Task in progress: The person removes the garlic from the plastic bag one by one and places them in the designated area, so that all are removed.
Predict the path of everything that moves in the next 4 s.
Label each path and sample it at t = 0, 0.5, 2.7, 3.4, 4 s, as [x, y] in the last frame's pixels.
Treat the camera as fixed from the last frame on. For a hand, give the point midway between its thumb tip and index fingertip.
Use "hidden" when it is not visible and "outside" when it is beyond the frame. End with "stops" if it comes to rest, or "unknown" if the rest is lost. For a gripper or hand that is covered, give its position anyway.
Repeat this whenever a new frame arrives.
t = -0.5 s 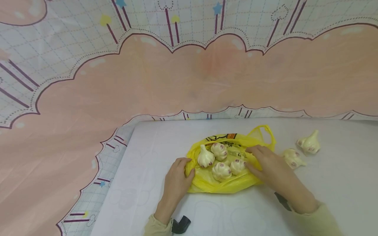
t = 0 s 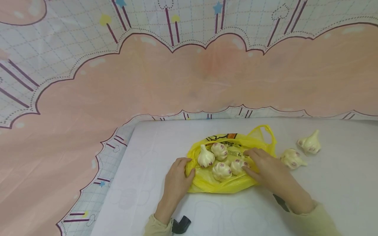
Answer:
white garlic bulb with purple marks: [239, 167] [239, 166] [240, 165] [247, 160] [258, 155]
right hand: [239, 161] [237, 164] [235, 164] [243, 160] [252, 155]

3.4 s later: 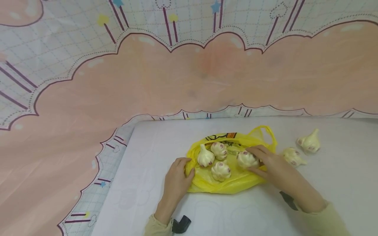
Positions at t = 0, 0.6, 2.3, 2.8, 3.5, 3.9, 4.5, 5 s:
white garlic bulb with purple marks: [247, 159] [257, 154] [275, 140] [280, 139] [284, 136] stops
right hand: [242, 159] [252, 154] [272, 141] [276, 140] [277, 136] stops

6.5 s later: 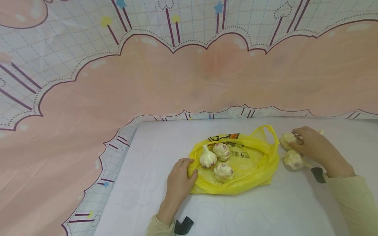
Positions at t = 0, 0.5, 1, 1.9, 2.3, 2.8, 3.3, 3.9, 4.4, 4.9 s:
right hand: [286, 138] [285, 138] [281, 139] [274, 149] [267, 152] [255, 157] [243, 161] [230, 164] [223, 169] [217, 171]

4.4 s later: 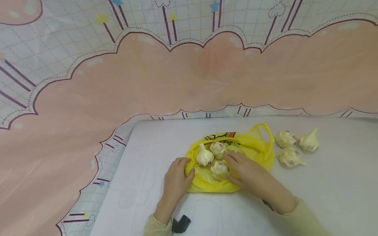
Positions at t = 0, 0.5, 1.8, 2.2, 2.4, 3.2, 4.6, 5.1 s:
white garlic bulb with purple marks: [220, 170] [219, 170] [217, 173] [218, 171] [221, 169] [234, 162] [259, 156] [268, 155]
right hand: [220, 167] [213, 169] [209, 173] [211, 171] [213, 169] [225, 164] [250, 157] [256, 154]

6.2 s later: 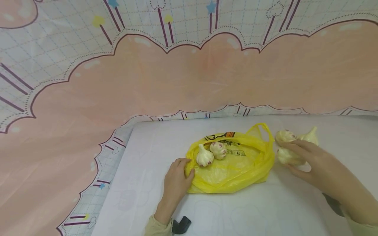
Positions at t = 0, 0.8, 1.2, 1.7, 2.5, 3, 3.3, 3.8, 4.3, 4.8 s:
white garlic bulb with purple marks: [289, 155] [309, 158] [317, 160] [321, 160] stops
right hand: [280, 155] [296, 159] [303, 158] [309, 159] [311, 159] [312, 159] [313, 158] [310, 154] [301, 152] [286, 151]

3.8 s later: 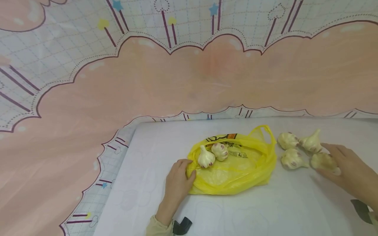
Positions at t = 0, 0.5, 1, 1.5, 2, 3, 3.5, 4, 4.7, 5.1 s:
right hand: [312, 155] [303, 154] [289, 152] [275, 151] [260, 152] [238, 152] [228, 152] [220, 155] [214, 153] [211, 155]

